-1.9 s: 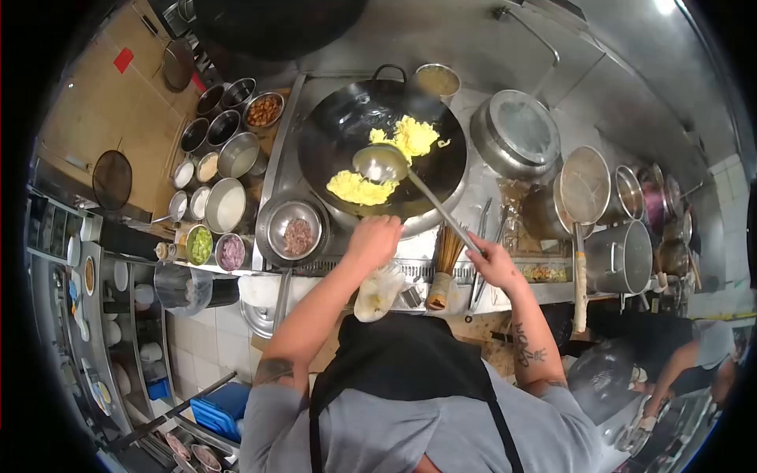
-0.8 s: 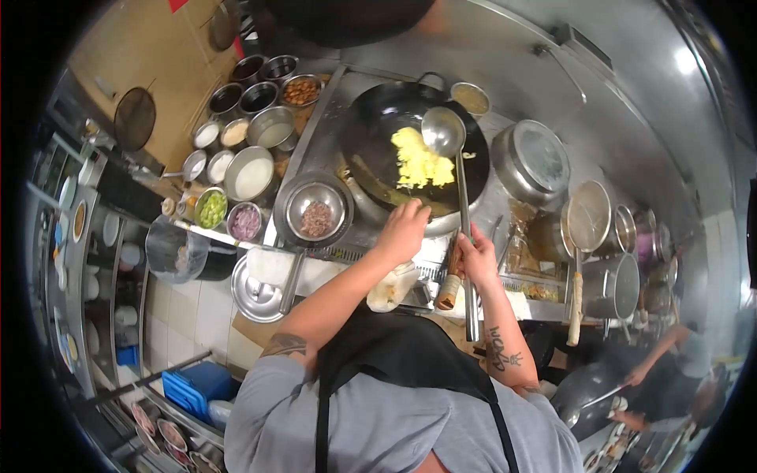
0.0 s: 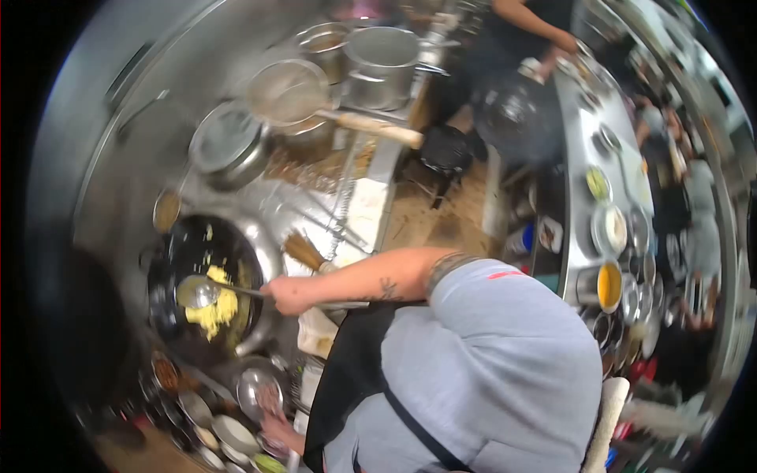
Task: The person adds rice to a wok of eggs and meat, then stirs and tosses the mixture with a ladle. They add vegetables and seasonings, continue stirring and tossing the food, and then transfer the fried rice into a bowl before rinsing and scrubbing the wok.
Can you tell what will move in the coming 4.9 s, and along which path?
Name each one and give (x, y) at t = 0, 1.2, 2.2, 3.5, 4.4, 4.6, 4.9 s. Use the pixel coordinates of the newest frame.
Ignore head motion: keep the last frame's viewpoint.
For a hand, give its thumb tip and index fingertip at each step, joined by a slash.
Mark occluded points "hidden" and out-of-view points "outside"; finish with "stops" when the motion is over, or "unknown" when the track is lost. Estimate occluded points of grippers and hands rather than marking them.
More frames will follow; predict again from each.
long-handled steel ladle: (242, 291) (371, 286) hidden (226, 261) (251, 273) (249, 283) (249, 281)
steel meat bowl: (260, 391) (311, 281) (650, 270) hidden hidden hidden hidden
steel rice bowl: (612, 229) (612, 229) (656, 215) (170, 305) (515, 406) (595, 342) (648, 304)
left hand: (272, 413)/(262, 408) (309, 324)/(313, 318) (633, 262)/(625, 259) (189, 323)/(181, 318) (485, 419)/(482, 419) (559, 347)/(560, 350) (582, 325)/(590, 337)
right hand: (283, 305)/(261, 294) (569, 228)/(574, 221) (660, 229)/(659, 229) (288, 278)/(276, 261) (286, 257)/(281, 246) (285, 266)/(290, 249) (286, 264)/(286, 248)

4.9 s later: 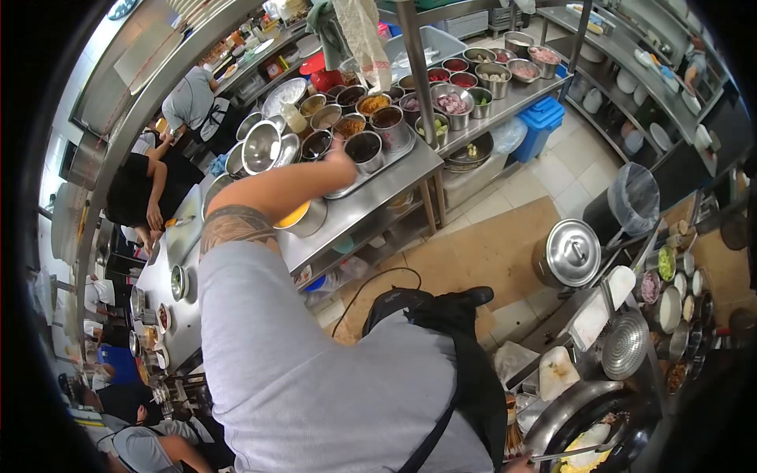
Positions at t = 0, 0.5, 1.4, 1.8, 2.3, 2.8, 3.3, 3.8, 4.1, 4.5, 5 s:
long-handled steel ladle: (568, 454) outside (589, 464) (579, 464) (539, 472) (580, 466) (599, 455) (576, 458) outside hidden hidden
stained white folded cloth: (557, 372) (557, 373) (575, 380) (574, 399) (547, 399) (550, 415) (562, 418) (559, 407) (561, 410) (562, 422) (554, 421)
left hand: (340, 197)/(341, 175) (565, 356)/(577, 354) (602, 384)/(586, 401) (611, 411)/(597, 419) (579, 422)/(572, 424) (578, 430)/(572, 431) (591, 429)/(580, 433) (575, 412)/(569, 418) (583, 419)/(579, 422) (594, 423)/(586, 427) (590, 427)/(581, 430)
right hand: (533, 450)/(522, 457) outside (565, 452)/(566, 461) (546, 448)/(543, 457) outside (543, 453)/(548, 460) (586, 450)/(584, 450) (536, 450)/(546, 460) outside unknown

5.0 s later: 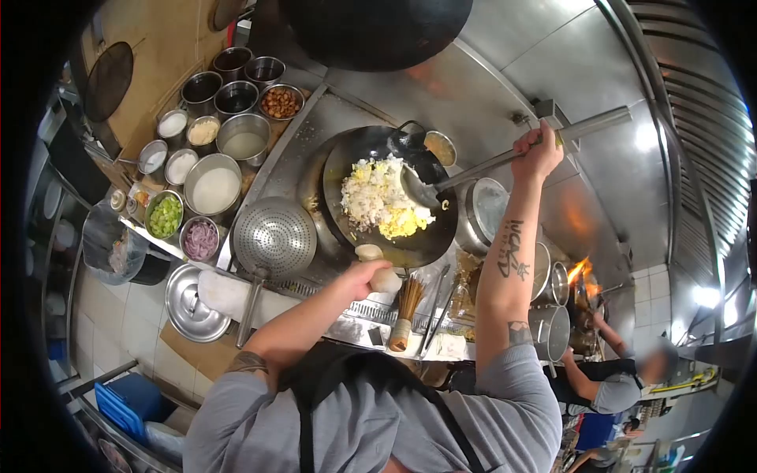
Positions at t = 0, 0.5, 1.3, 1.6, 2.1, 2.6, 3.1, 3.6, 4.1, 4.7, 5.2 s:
black wok: (389, 197) (394, 220) (400, 201) (398, 200) (389, 228) (387, 232) (399, 199) (389, 215) (386, 209) (388, 195) (380, 203)
long-handled steel ladle: (491, 163) (476, 202) (486, 210) (489, 223) (497, 211) (501, 205) (490, 196) (479, 210) (472, 219) (464, 205) (503, 225)
stained white folded cloth: (381, 272) (390, 290) (384, 271) (383, 271) (364, 319) (366, 327) (380, 268) (380, 277) (383, 279) (379, 267) (381, 281)
left hand: (389, 263)/(392, 265) (395, 281)/(402, 281) (391, 262)/(394, 262) (389, 265)/(393, 265) (371, 317)/(376, 310) (369, 316)/(371, 310) (384, 258)/(387, 261) (386, 270)/(391, 271) (389, 272)/(389, 272) (389, 258)/(388, 259) (383, 270)/(384, 267)
right hand: (541, 123)/(539, 138) (510, 146)/(509, 160) (493, 178)/(493, 194) (522, 188)/(520, 202) (522, 181)/(522, 196) (537, 170)/(535, 184) (515, 160)/(518, 175) (516, 157)/(518, 171) (507, 171)/(510, 184) (495, 175)/(500, 189) (530, 174)/(542, 186)

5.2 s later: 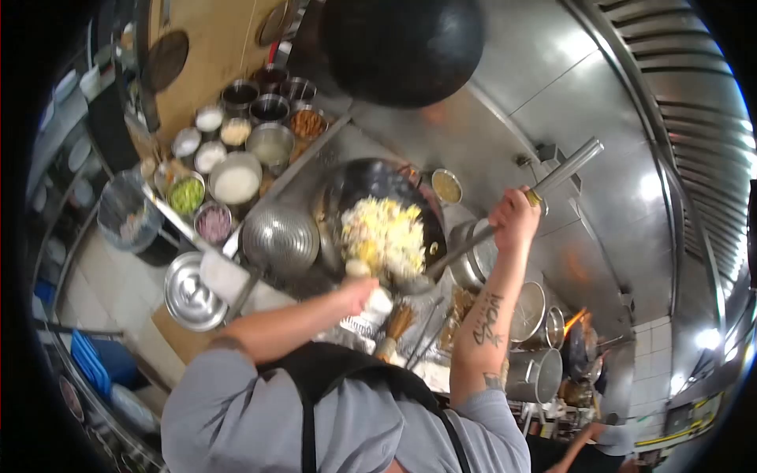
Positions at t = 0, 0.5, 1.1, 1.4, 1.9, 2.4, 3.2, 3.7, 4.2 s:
black wok: (382, 225) (380, 239) (394, 220) (394, 219) (394, 219) (394, 219) (399, 232) (403, 244) (404, 236)
long-handled steel ladle: (483, 234) (491, 226) (519, 203) (484, 215) (484, 187) (501, 245) (483, 265) (481, 243) (467, 230)
stained white folded cloth: (371, 293) (357, 322) (371, 285) (342, 288) (359, 282) (377, 287) (375, 276) (378, 297) (370, 286)
left hand: (375, 283)/(376, 281) (364, 319)/(370, 313) (379, 274)/(381, 277) (338, 278)/(345, 280) (362, 266)/(368, 275) (382, 272)/(387, 278) (383, 262)/(385, 272) (384, 288)/(388, 293) (375, 276)/(379, 282)
right hand: (509, 189)/(519, 199) (523, 193)/(526, 209) (545, 167)/(540, 178) (485, 197)/(481, 204) (479, 163)/(478, 173) (511, 224)/(507, 233) (489, 249)/(487, 251) (499, 218)/(495, 219) (486, 200)/(483, 204)

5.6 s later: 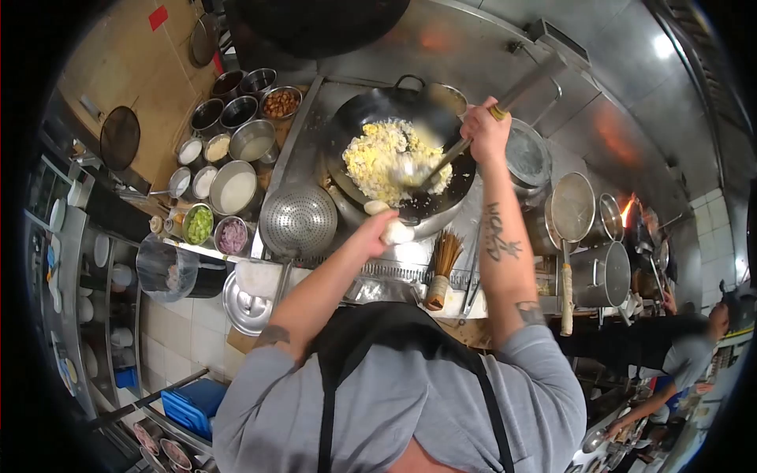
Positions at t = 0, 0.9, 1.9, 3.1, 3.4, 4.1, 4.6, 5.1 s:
black wok: (400, 156) (390, 178) (384, 156) (381, 191) (390, 171) (382, 155) stops
long-handled steel ladle: (467, 140) (452, 148) (447, 149) (459, 124) (439, 141) (469, 135) (424, 129) (461, 143)
stained white folded cloth: (392, 226) (398, 236) (329, 266) (384, 284) (392, 231) (339, 249) (323, 259) (378, 239)
left hand: (396, 213)/(402, 217) (403, 225)/(407, 227) (319, 270)/(332, 260) (389, 272)/(390, 259) (397, 223)/(400, 224) (332, 242)/(345, 236) (316, 259)/(325, 251) (378, 223)/(389, 227)
right hand: (468, 107)/(480, 115) (464, 98)/(474, 104) (485, 100)/(494, 105) (487, 82)/(496, 94) (457, 95)/(464, 103) (496, 94)/(506, 105) (427, 101)/(436, 108) (469, 99)/(484, 110)

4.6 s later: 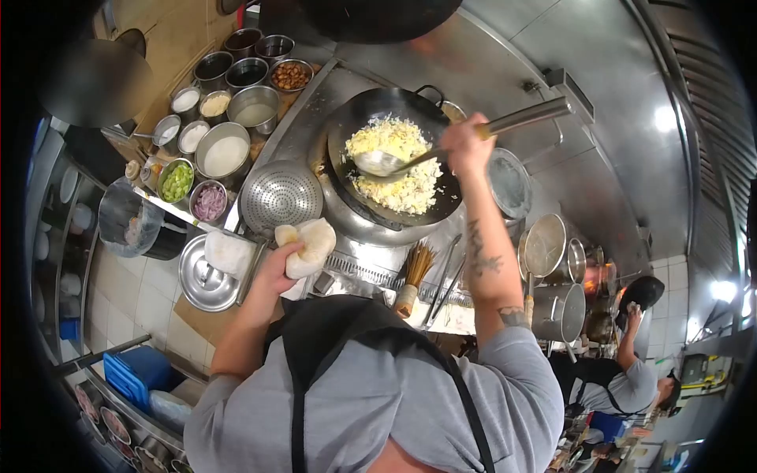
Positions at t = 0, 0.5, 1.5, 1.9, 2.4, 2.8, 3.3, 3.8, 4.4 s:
black wok: (395, 157) (399, 157) (398, 157) (404, 171) (405, 182) (403, 163) stops
long-handled steel ladle: (450, 145) (484, 170) (463, 149) (462, 163) (482, 169) (498, 149) (454, 162) (482, 164) (456, 151)
stained white folded cloth: (306, 247) (367, 239) (378, 225) (377, 240) (371, 264) (380, 229) (322, 262) (289, 270) (287, 262)
left hand: (301, 246)/(309, 239) (372, 223)/(380, 229) (387, 214)/(390, 218) (385, 232)/(388, 233) (378, 258)/(378, 255) (387, 218)/(390, 220) (315, 264)/(327, 257) (285, 270)/(290, 260) (283, 261)/(292, 254)
right hand: (460, 120)/(466, 130) (504, 133)/(514, 147) (493, 118)/(496, 130) (487, 128)/(491, 137) (508, 138)/(511, 149) (524, 117)/(527, 132) (492, 129)/(501, 141) (504, 129)/(510, 142) (493, 119)/(499, 131)

